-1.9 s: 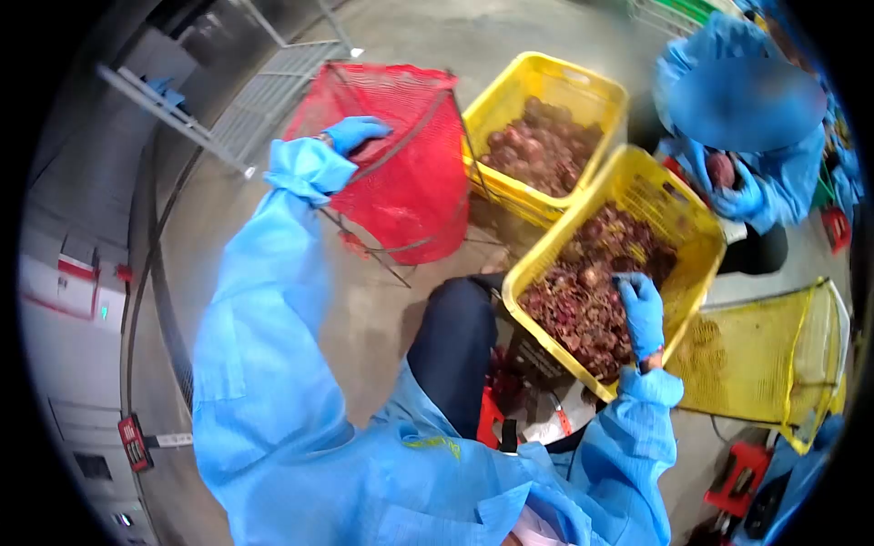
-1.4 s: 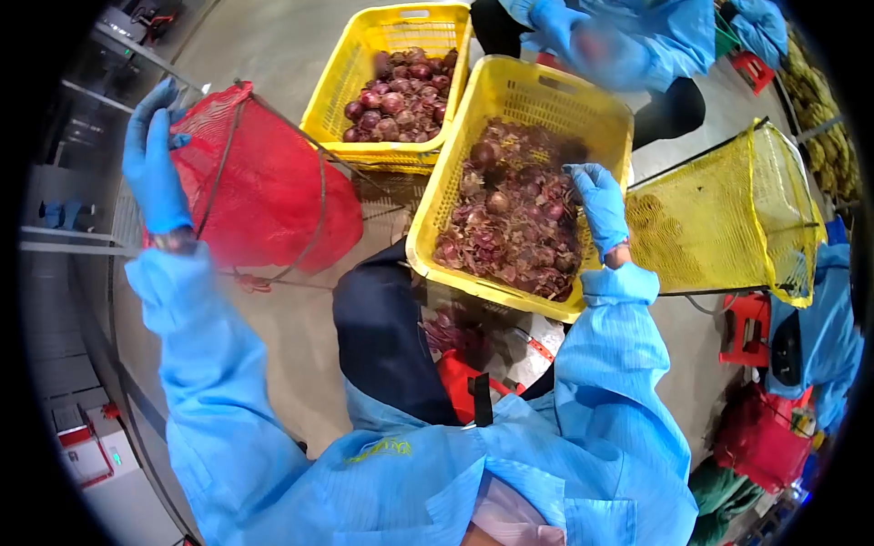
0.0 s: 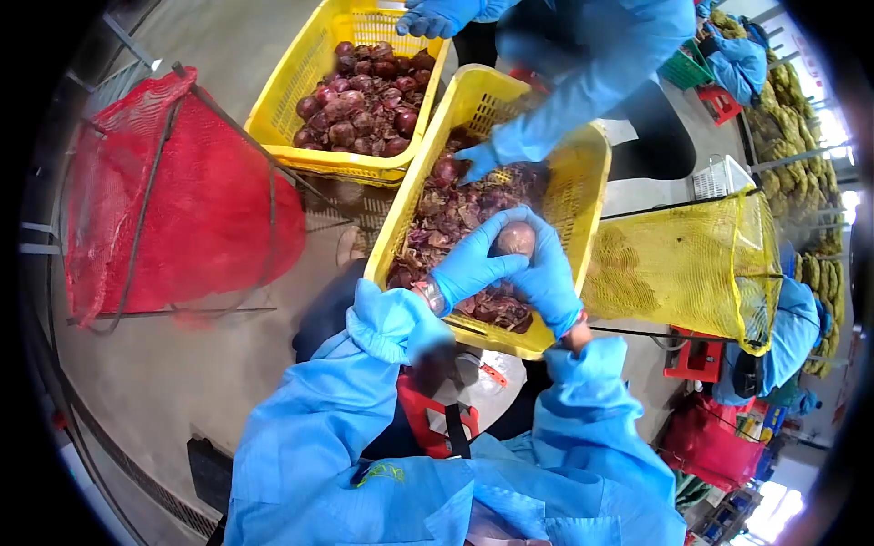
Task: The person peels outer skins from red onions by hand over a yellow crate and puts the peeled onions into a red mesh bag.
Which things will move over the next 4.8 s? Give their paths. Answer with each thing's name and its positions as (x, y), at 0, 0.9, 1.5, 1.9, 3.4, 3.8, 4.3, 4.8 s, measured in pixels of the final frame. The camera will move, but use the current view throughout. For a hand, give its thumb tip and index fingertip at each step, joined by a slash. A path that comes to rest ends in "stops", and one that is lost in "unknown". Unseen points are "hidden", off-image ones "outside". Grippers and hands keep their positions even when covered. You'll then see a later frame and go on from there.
left hand: (526, 264)/(525, 213) (504, 220)/(516, 221) (507, 225)/(514, 215) (495, 206)/(514, 210) (541, 245)/(539, 217) (523, 239)/(520, 218) (494, 219)/(505, 216) (484, 217)/(504, 208)
right hand: (494, 267)/(521, 215) (505, 266)/(537, 215) (504, 258)/(532, 211) (522, 259)/(550, 200) (527, 262)/(559, 208) (504, 268)/(536, 212) (497, 265)/(528, 213) (490, 263)/(519, 213)

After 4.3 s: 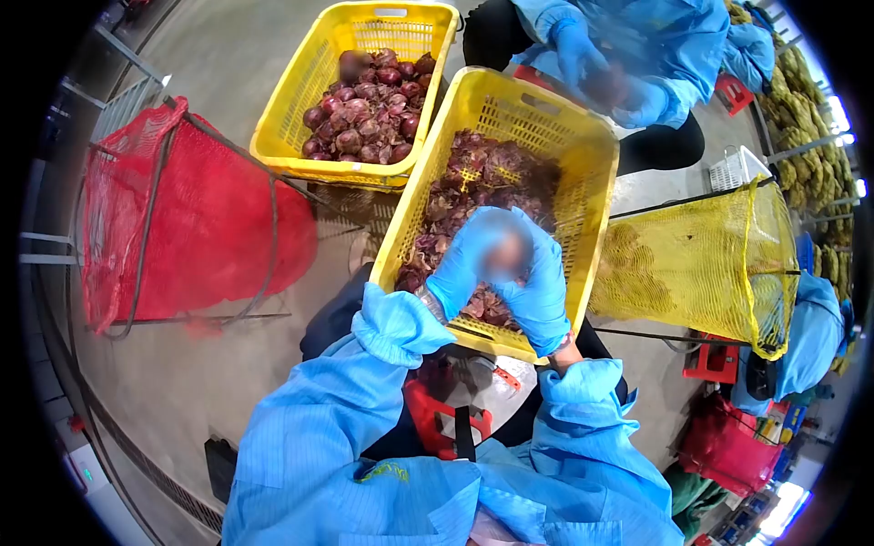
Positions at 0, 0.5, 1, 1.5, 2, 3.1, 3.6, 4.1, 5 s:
pale red onion: (505, 253) (499, 253) (529, 240) (546, 243) (559, 251) (607, 250) (562, 250) (534, 249) (499, 255)
left hand: (489, 223)/(500, 219) (477, 222)/(498, 211) (484, 221)/(494, 216) (474, 218)/(486, 216) (487, 232)/(497, 229) (508, 260)/(517, 253) (502, 253)/(509, 240) (481, 239)/(491, 226) (483, 233)/(490, 231)
right hand: (490, 270)/(519, 216) (484, 268)/(510, 216) (568, 240)/(534, 222) (572, 249)/(551, 215) (584, 243)/(560, 216) (599, 266)/(609, 218) (592, 249)/(565, 233) (567, 230)/(521, 222) (486, 264)/(501, 213)

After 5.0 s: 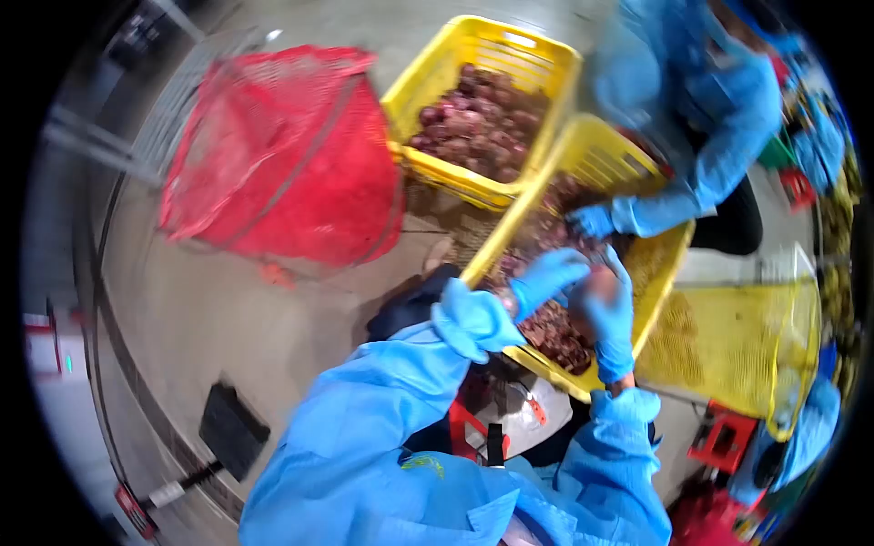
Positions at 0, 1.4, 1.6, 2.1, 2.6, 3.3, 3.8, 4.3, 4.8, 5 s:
pale red onion: (597, 288) (252, 159) (268, 221) (275, 239) (272, 234) (199, 140) (394, 65) (461, 181) (491, 200) (510, 202)
left hand: (587, 267)/(589, 267) (460, 168)/(477, 165) (451, 166)/(468, 163) (441, 170)/(461, 167) (441, 173)/(462, 170) (442, 169)/(465, 166) (434, 159)/(461, 155) (441, 152)/(473, 149) (476, 173)/(498, 168) (496, 177)/(519, 174)
right hand: (587, 293)/(605, 254) (262, 174)/(245, 146) (271, 236)/(264, 212) (282, 247)/(271, 222) (286, 234)/(265, 210) (218, 169)/(181, 127) (369, 53)/(419, 30) (536, 215)/(538, 192) (555, 302)/(566, 299) (502, 277)/(508, 270)

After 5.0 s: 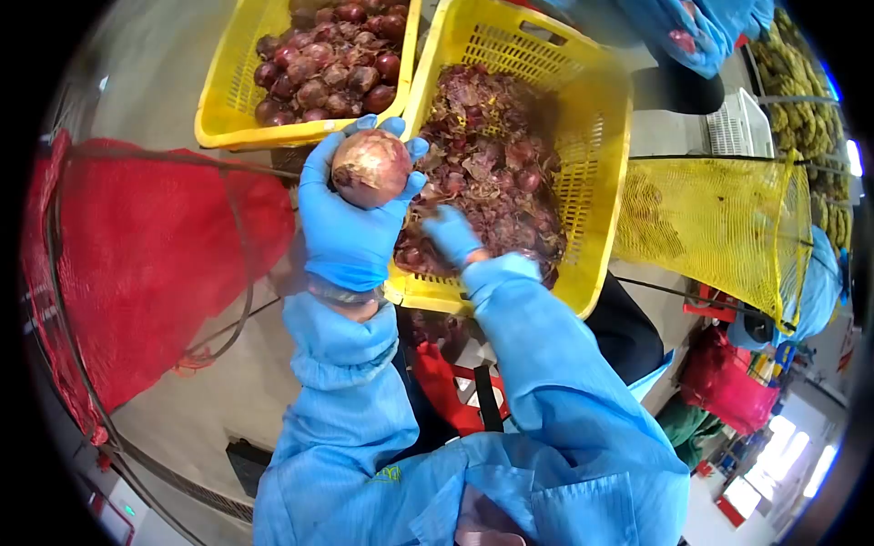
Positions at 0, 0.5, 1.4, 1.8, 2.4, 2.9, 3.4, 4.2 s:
pale red onion: (371, 168) (380, 170) (429, 167) (459, 187) (639, 278) hidden hidden hidden
left hand: (333, 143)/(369, 117) (342, 145)/(380, 121) (394, 141)/(434, 109) (439, 162)/(464, 134) (580, 234)/(601, 225) (495, 167)/(510, 160) (454, 142)/(479, 136) (555, 230)/(559, 193)
right hand: (418, 226)/(423, 210) (493, 245)/(506, 218) (481, 238)/(495, 212) (504, 204)/(507, 160) (630, 303)/(657, 244) (804, 285)/(824, 268) (545, 237)/(542, 230) (606, 257)/(606, 228)

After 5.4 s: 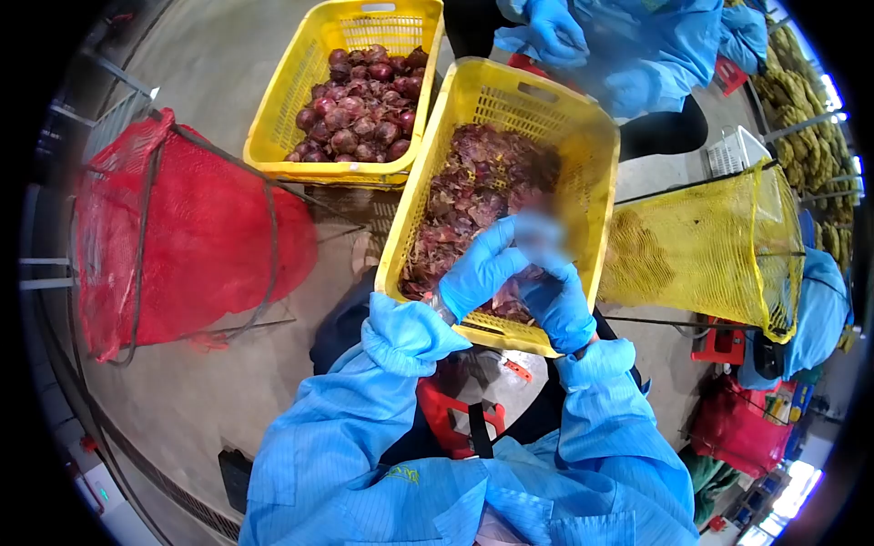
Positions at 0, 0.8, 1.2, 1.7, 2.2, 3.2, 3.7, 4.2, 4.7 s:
small red onion: (537, 243) (432, 142) hidden hidden hidden hidden hidden hidden hidden
dark red onion: hidden hidden hidden hidden (486, 226) (550, 248) (536, 244) (531, 245) (528, 245)
left hand: (531, 256)/(549, 234) (416, 149)/(419, 139) (445, 173)/(449, 163) (441, 172)/(455, 163) (439, 181)/(442, 175) (545, 266)/(555, 212) (527, 248)/(536, 208) (517, 247)/(528, 210) (516, 244)/(527, 212)
right hand: (550, 256)/(524, 247) (534, 245)/(518, 214) (525, 258)/(525, 248) (491, 287)/(505, 254) (500, 230)/(491, 205) (566, 260)/(565, 216) (544, 267)/(553, 208) (539, 268)/(549, 207) (534, 269)/(545, 209)

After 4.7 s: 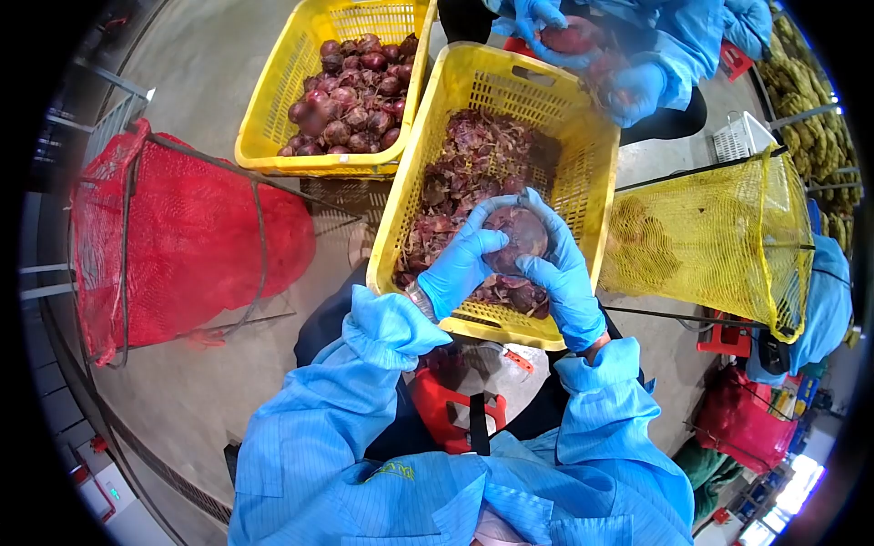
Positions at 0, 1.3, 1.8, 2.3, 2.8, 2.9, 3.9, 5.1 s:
dark red onion: (515, 238) (504, 224) (510, 224) (512, 215) (379, 91) (324, 72) hidden hidden
left hand: (502, 237)/(516, 201) (471, 200)/(503, 200) (503, 223)/(508, 192) (496, 230)/(496, 198) (454, 273)/(459, 250) (450, 241)/(448, 221) (470, 219)/(466, 196) (500, 232)/(506, 196)
right hand: (522, 263)/(534, 198) (528, 251)/(532, 246) (537, 250)/(546, 179) (538, 221)/(526, 188) (470, 82)/(426, 86) (465, 86)/(441, 69) (514, 223)/(500, 223) (560, 219)/(532, 195)

